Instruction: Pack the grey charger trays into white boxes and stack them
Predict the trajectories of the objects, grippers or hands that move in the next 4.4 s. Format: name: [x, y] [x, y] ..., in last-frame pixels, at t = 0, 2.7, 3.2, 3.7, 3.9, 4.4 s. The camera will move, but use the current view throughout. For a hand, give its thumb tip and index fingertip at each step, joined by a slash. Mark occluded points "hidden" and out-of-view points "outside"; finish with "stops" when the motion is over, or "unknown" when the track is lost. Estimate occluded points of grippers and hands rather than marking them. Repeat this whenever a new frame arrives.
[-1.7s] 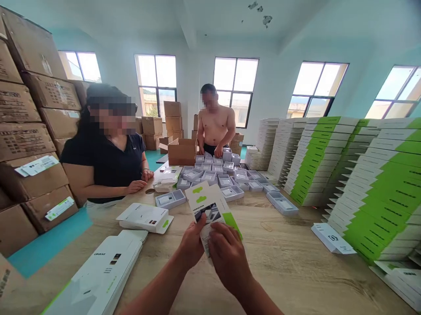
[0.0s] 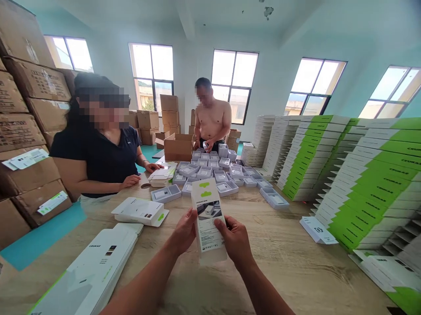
white and green retail box: [209, 220] hidden [226, 220] [224, 224] [219, 226] [207, 215]
left hand: [199, 209]/[207, 208] [169, 202]/[166, 202] [165, 211]/[149, 217] [175, 195]/[176, 197] [194, 203]/[198, 206] [199, 209]/[200, 203]

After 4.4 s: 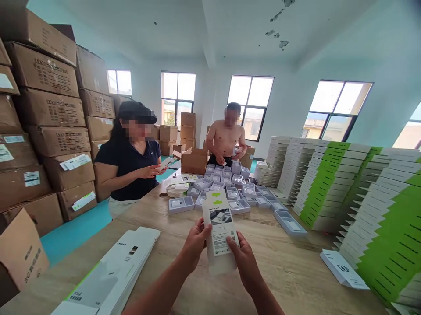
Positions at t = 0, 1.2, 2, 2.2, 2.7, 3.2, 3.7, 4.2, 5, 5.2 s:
white and green retail box: [220, 229] [214, 216] [219, 219] [219, 219] [221, 223] [216, 228] [221, 241] [224, 256] [226, 305] outside
left hand: [214, 223]/[214, 217] [220, 226]/[209, 201] [200, 215]/[200, 195] [190, 229]/[189, 217] [193, 245]/[196, 238] [207, 252]/[212, 219] [207, 262]/[220, 216] [211, 279]/[223, 228] [214, 314]/[233, 276] outside/[237, 280]
right hand: [230, 235]/[225, 232] [233, 234]/[222, 235] [234, 235]/[229, 235] [234, 236]/[232, 234] [232, 237]/[232, 235] [229, 237]/[228, 242] [241, 237]/[222, 240] [241, 251]/[219, 242] [229, 274]/[243, 303] [233, 293]/outside

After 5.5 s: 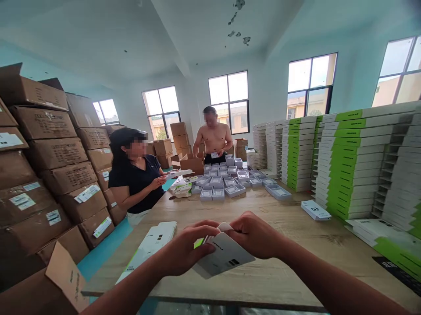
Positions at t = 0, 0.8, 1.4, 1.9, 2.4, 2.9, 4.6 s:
white and green retail box: [222, 252] [233, 248] [240, 253] [238, 257] [236, 254] [235, 232] [219, 208]
left hand: [215, 244]/[225, 240] [217, 254]/[242, 240] [229, 262]/[234, 255] [230, 266]/[237, 256] [229, 266]/[230, 255] [226, 237]/[225, 227] [222, 213]/[219, 211]
right hand: [222, 230]/[242, 245] [251, 260]/[247, 244] [248, 248]/[249, 249] [251, 257]/[245, 255] [245, 249]/[244, 255] [247, 240]/[241, 227] [307, 196]/[311, 203]

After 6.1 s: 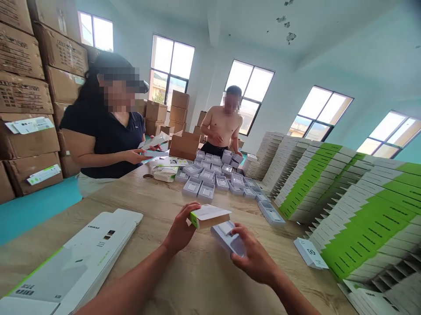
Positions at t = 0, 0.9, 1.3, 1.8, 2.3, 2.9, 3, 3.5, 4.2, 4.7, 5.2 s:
white and green retail box: [209, 216] [230, 241] [250, 286] outside outside outside outside outside outside outside [388, 303]
grey charger tray: [228, 239] [238, 245] [240, 271] outside hidden hidden hidden hidden hidden hidden hidden
left hand: [196, 222]/[201, 208] [214, 248]/[220, 233] outside/[244, 270] outside outside outside outside outside [255, 303]/[268, 295] [241, 294]/[252, 303] outside/[247, 314]
right hand: [238, 255]/[230, 236] [233, 282]/[257, 238] [276, 298]/[281, 255] outside outside outside outside outside outside outside [238, 251]/[239, 260]

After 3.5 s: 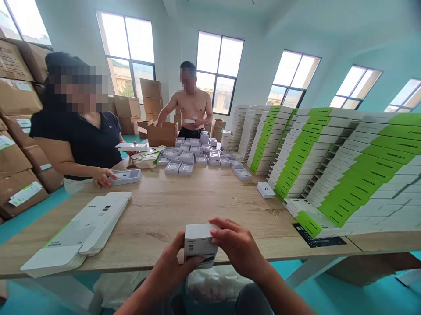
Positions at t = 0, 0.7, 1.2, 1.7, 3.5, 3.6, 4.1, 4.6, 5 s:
white and green retail box: [201, 244] [310, 205] [305, 208] [297, 201] stops
grey charger tray: [186, 169] [186, 169] [186, 169] [186, 169] [192, 185] [192, 183] [200, 198] stops
left hand: [194, 254]/[193, 233] [214, 220]/[222, 213] [207, 220]/[215, 223] [209, 231]/[213, 230] [189, 181]/[185, 177] [190, 188]/[186, 178] [186, 206]/[193, 196] [191, 206]/[193, 197] [192, 211]/[191, 198]
right hand: [214, 242]/[209, 240] [312, 220]/[317, 211] [309, 218]/[313, 212] [209, 201]/[211, 207] [209, 198]/[210, 202] [210, 196]/[210, 200] [206, 200]/[207, 197] [207, 195]/[205, 197] [205, 199]/[205, 199]

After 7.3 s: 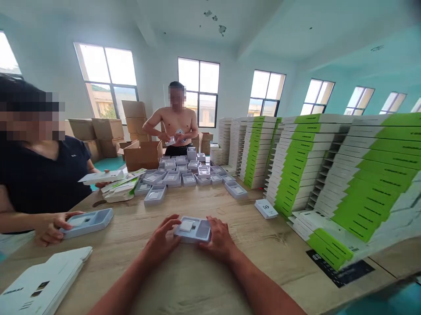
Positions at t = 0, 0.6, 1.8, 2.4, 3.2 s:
grey charger tray: [193, 229] [191, 227] [175, 216] stops
white and green retail box: [39, 287] [39, 287] [39, 287] outside outside
left hand: [178, 237]/[182, 226] [177, 249]/[181, 232] outside/[211, 303] outside outside/[140, 293]
right hand: [198, 246]/[205, 217] [211, 234]/[205, 223] [210, 237]/[206, 231] [211, 239]/[206, 236] [185, 305]/[163, 314]

